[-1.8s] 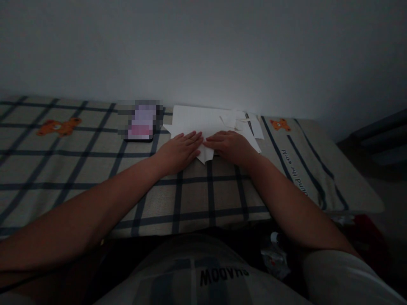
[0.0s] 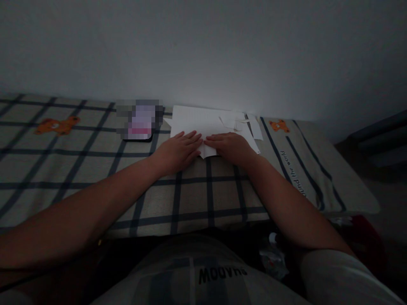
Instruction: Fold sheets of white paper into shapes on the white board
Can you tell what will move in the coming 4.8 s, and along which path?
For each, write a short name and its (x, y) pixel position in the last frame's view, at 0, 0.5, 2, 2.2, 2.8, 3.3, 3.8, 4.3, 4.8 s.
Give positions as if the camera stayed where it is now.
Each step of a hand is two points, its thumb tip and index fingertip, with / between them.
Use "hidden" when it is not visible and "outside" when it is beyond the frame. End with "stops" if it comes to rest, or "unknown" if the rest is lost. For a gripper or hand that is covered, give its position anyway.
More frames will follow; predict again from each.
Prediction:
left hand: (199, 152)/(203, 141) (201, 158)/(202, 140) (200, 157)/(201, 138) (201, 157)/(202, 139) (202, 157)/(203, 139) stops

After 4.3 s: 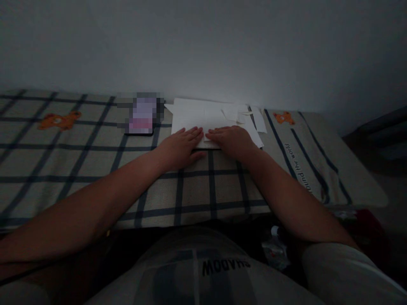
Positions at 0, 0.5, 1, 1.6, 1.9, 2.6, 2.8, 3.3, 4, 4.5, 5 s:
narrow white paper strip: (259, 119) (259, 119) (259, 119) (259, 119) (259, 119) (259, 119) (259, 119) (259, 119) (257, 109) (257, 116) hidden
right hand: (214, 138)/(206, 137) (216, 140)/(209, 138) (214, 140)/(208, 140) (214, 139)/(212, 141) (215, 139)/(213, 142) (216, 140)/(212, 141) (217, 138)/(212, 141) (219, 133)/(214, 134) (270, 112)/(264, 109) (267, 124)/(261, 122) unknown

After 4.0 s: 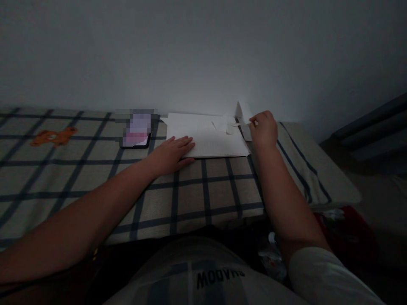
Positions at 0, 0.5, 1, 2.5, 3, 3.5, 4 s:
white paper sheet: (198, 144) (198, 144) (198, 144) (198, 144) (193, 142) (195, 145) (191, 129)
narrow white paper strip: (244, 121) (245, 127) hidden (242, 125) (247, 131) stops
left hand: (192, 159)/(194, 144) (192, 160)/(194, 144) (191, 160)/(194, 145) (193, 158)/(195, 150) (192, 154)/(194, 152) (193, 153)/(191, 141) (184, 132)/(180, 145)
right hand: (255, 124)/(250, 121) (254, 134)/(249, 132) unknown

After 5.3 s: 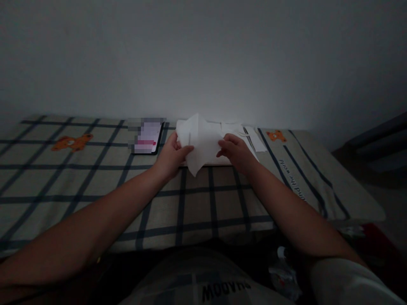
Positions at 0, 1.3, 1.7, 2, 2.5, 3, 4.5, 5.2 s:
white paper sheet: (200, 144) (202, 143) (204, 143) (206, 148) (205, 157) (203, 138) (204, 168) (202, 170)
left hand: (196, 148)/(189, 130) (191, 142)/(190, 139) (191, 143)/(191, 138) (189, 145)/(189, 143) (199, 156)/(200, 155) (196, 143)/(196, 137) (201, 149)/(190, 153) (203, 151)/(201, 155)
right hand: (217, 142)/(225, 148) (215, 144)/(218, 140) (217, 142)/(222, 146) (222, 141)/(222, 140) (220, 146)/(215, 144) (221, 130)/(218, 138) (207, 149)/(208, 153) (206, 149)/(207, 154)

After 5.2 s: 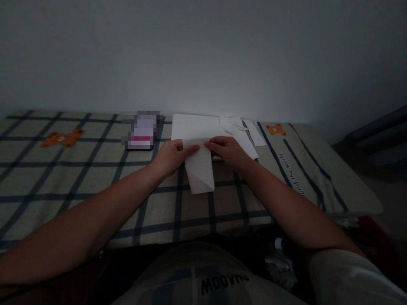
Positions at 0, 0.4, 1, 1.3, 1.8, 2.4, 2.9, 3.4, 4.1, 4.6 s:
white paper sheet: (199, 165) (200, 165) (200, 165) (198, 161) (198, 161) (198, 159) (200, 157) (202, 150) (199, 147) (202, 140)
left hand: (200, 146)/(198, 150) (201, 146)/(198, 151) (200, 147)/(198, 148) (198, 143)/(196, 144) (198, 143)/(196, 143) (196, 141)/(193, 143) (187, 132)/(187, 140) (200, 147)/(195, 154) (197, 143)/(192, 150) (197, 143)/(194, 148)

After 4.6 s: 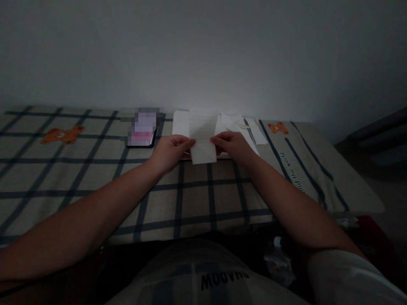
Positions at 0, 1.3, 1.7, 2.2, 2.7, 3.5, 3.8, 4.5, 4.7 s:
white paper sheet: (203, 137) (204, 130) (207, 127) (203, 133) (205, 142) (205, 148) stops
right hand: (209, 139)/(210, 144) (210, 137)/(211, 144) (212, 135)/(213, 141) (210, 140)/(212, 145) (210, 140)/(207, 138) (217, 136)/(208, 132) (208, 140)/(210, 144) (209, 138)/(209, 140) (209, 139)/(207, 140)

